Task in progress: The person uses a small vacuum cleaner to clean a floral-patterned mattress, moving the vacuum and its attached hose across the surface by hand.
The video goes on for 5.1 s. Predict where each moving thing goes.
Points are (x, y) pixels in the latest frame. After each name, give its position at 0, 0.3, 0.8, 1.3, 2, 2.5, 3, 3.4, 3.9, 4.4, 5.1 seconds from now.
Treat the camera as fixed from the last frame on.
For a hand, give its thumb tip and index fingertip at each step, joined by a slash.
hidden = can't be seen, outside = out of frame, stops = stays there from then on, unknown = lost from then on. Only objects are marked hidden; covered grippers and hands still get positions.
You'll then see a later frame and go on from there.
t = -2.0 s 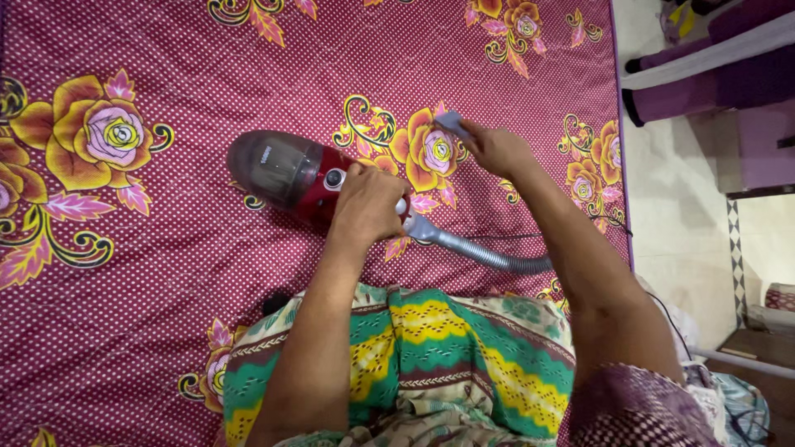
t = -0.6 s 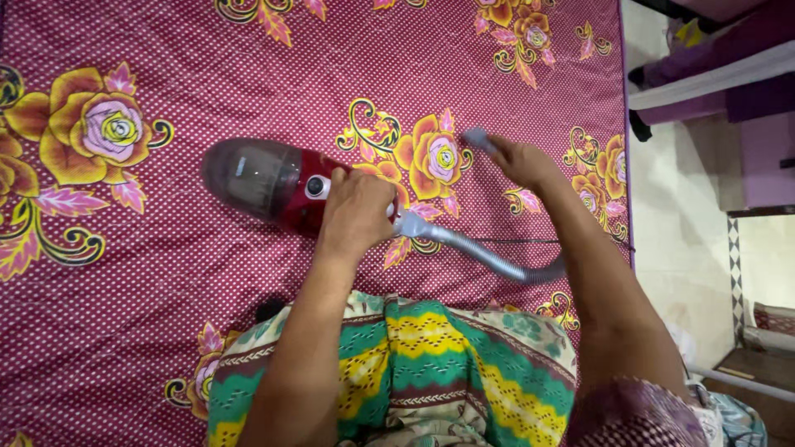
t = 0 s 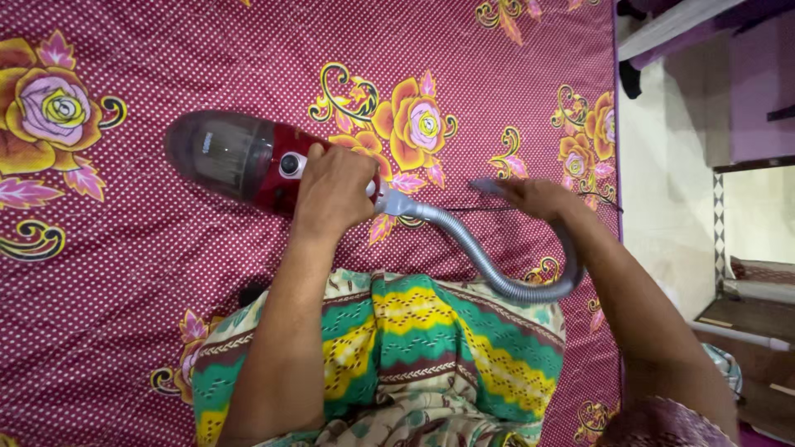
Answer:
red handheld vacuum cleaner: (268, 165) (271, 177) (277, 171) (277, 172) (288, 176) (278, 184) (253, 186) (223, 180) (189, 164) (164, 142) (170, 143)
grey vacuum hose with nozzle: (491, 187) (502, 136) (537, 142) (521, 217) (537, 218) (522, 123) (490, 141) (467, 109) (435, 89) (421, 145) (375, 131)
left hand: (377, 200)/(370, 187) (379, 199)/(376, 184) (384, 199)/(384, 183) (381, 206)/(382, 189) (392, 214)/(393, 193) (387, 199)/(389, 180) (371, 191)/(364, 179) (350, 181)/(340, 173) (303, 159)/(308, 148) (251, 139)/(250, 132) (274, 152)/(273, 147)
right hand: (500, 194)/(498, 180) (506, 146)/(512, 132) (539, 155)/(544, 143) (529, 221)/(528, 208) (544, 216)/(543, 207) (525, 131)/(531, 117) (493, 145)/(497, 135) (473, 118)/(476, 101) (443, 97)/(442, 79) (427, 151)/(425, 134) (390, 152)/(386, 125)

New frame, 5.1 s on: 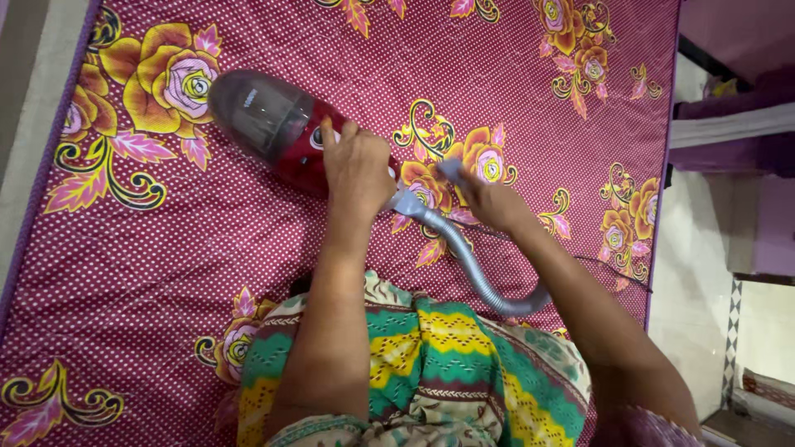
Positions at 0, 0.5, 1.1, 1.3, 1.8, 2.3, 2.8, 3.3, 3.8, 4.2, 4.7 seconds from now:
red handheld vacuum cleaner: (301, 137) (304, 137) (314, 137) (309, 138) (316, 134) (328, 134) (341, 147) (359, 170) (380, 174) (379, 187) (368, 182)
grey vacuum hose with nozzle: (453, 171) (429, 86) (444, 160) (462, 131) (501, 180) (503, 250) (528, 244) (571, 207) (578, 241) (588, 240) (567, 170)
left hand: (380, 167)/(381, 162) (384, 171)/(384, 164) (384, 173)/(383, 169) (387, 172)/(386, 167) (391, 171)/(389, 170) (410, 176)/(402, 170) (425, 176)/(414, 176) (448, 186)/(440, 181) (454, 204)/(462, 204) (459, 222)/(461, 199) (447, 200)/(454, 186)
right hand: (463, 193)/(463, 169) (431, 99)/(435, 81) (456, 174)/(457, 159) (465, 145)/(471, 127) (511, 194)/(512, 177) (510, 271)/(508, 244) (532, 267)/(537, 237) (572, 225)/(582, 202) (579, 257)/(582, 237) (588, 256)/(594, 236) (570, 191)/(574, 166)

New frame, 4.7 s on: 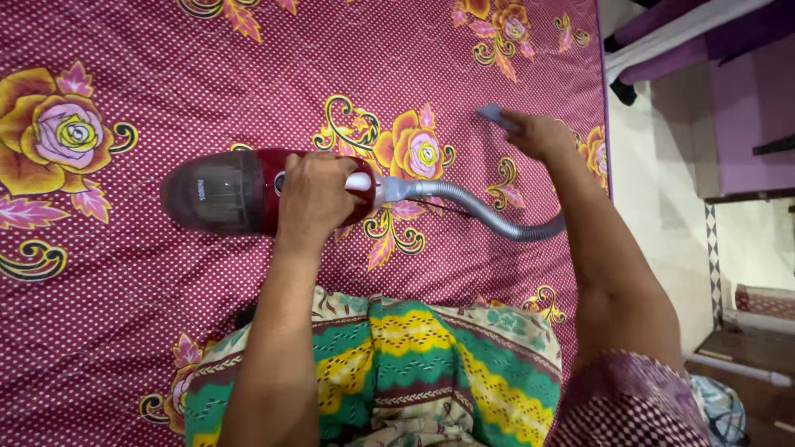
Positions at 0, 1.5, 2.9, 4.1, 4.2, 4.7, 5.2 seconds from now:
red handheld vacuum cleaner: (262, 192) (227, 177) (229, 157) (279, 157) (279, 158) (286, 153) (287, 164)
grey vacuum hose with nozzle: (498, 118) (421, 75) (424, 133) (460, 96) (462, 111) (497, 146) (504, 171)
left hand: (356, 188)/(359, 171) (334, 176)/(327, 154) (334, 172)/(316, 150) (381, 190)/(365, 162) (384, 192)/(368, 159) (383, 199)/(374, 161) (393, 198)/(378, 165)
right hand: (506, 139)/(504, 112) (436, 92)/(428, 67) (440, 146)/(427, 124) (466, 113)/(468, 88) (466, 125)/(471, 104) (500, 154)/(510, 139) (512, 186)/(514, 169)

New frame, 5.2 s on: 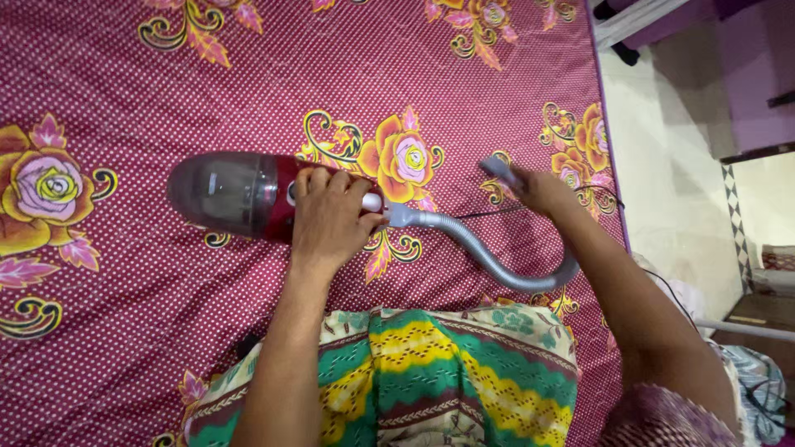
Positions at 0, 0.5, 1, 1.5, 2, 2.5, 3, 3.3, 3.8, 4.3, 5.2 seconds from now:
red handheld vacuum cleaner: (275, 197) (286, 203) (288, 204) (291, 200) (245, 233) (201, 217) (196, 227) (189, 232) (115, 275) (107, 256) (96, 262)
grey vacuum hose with nozzle: (501, 171) (530, 107) (525, 211) (552, 164) (508, 168) (468, 214) (405, 161) (416, 233) (329, 194) (269, 136) (260, 115)
left hand: (387, 221)/(369, 187) (392, 220)/(373, 188) (392, 222)/(374, 188) (394, 229)/(381, 189) (307, 227)/(337, 206) (284, 223)/(296, 222) (293, 222)/(292, 227) (277, 224)/(279, 224) (225, 250)/(229, 257) (196, 234)/(202, 239) (204, 239)/(204, 239)
right hand: (510, 186)/(511, 168) (535, 122)/(541, 104) (534, 216)/(532, 200) (555, 170)/(556, 164) (515, 181)/(515, 161) (472, 225)/(470, 210) (414, 181)/(412, 156) (426, 243)/(418, 221) (353, 215)/(339, 187) (290, 155)/(277, 125) (273, 125)/(267, 96)

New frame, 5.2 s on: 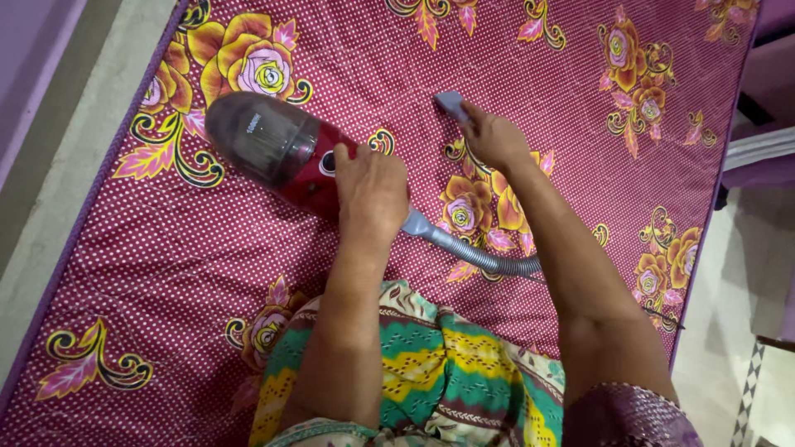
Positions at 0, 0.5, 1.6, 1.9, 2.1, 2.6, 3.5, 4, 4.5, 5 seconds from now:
red handheld vacuum cleaner: (308, 159) (315, 151) (316, 148) (326, 134) (340, 139) (364, 137) (387, 142) (387, 156) (376, 161) (364, 159)
grey vacuum hose with nozzle: (453, 108) (470, 152) (521, 100) (521, 166) (545, 123) (553, 176) (572, 223) (568, 230) (566, 222) (566, 196)
left hand: (395, 185)/(393, 184) (396, 178)/(397, 180) (414, 172)/(406, 164) (420, 172)/(412, 166) (434, 169)/(426, 155) (455, 181)/(437, 146) (473, 200)/(461, 167) (464, 203)/(456, 172) (452, 253)/(459, 218) (566, 368)/(578, 310)
right hand: (461, 121)/(467, 96) (483, 179)/(483, 150) (526, 117)/(532, 97) (536, 172)/(535, 156) (553, 136)/(556, 119) (566, 196)/(559, 172) (582, 231)/(579, 220) (568, 244)/(569, 223) (569, 231)/(569, 219) (566, 206)/(568, 194)

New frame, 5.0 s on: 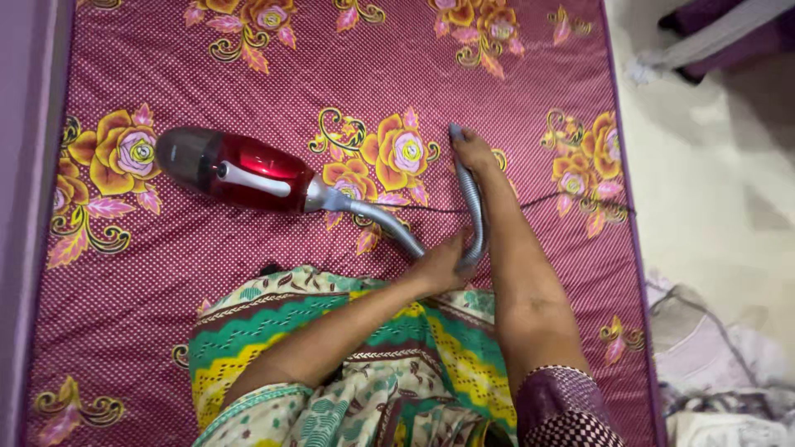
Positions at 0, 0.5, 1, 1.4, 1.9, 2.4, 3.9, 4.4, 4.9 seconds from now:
red handheld vacuum cleaner: (236, 170) (236, 170) (246, 188) (240, 184) (328, 139) (327, 131) (334, 130) (332, 122) (331, 125)
grey vacuum hose with nozzle: (456, 133) (448, 132) (470, 132) (475, 121) (486, 107) (485, 135) (526, 111) (529, 144) (548, 118)
left hand: (480, 272)/(472, 219) (438, 241)/(432, 223) (239, 245)/(253, 213) (271, 202)/(274, 184) (369, 144)/(375, 124) (389, 165)/(386, 130) (408, 136)/(397, 106) (410, 129)/(395, 101) (404, 133)/(401, 107)
right hand: (456, 141)/(460, 131) (441, 156)/(451, 125) (475, 152)/(486, 131) (483, 148)/(490, 122) (499, 121)/(500, 104) (499, 154)/(501, 137) (538, 117)/(540, 113) (544, 154)/(544, 146) (560, 128)/(563, 126)

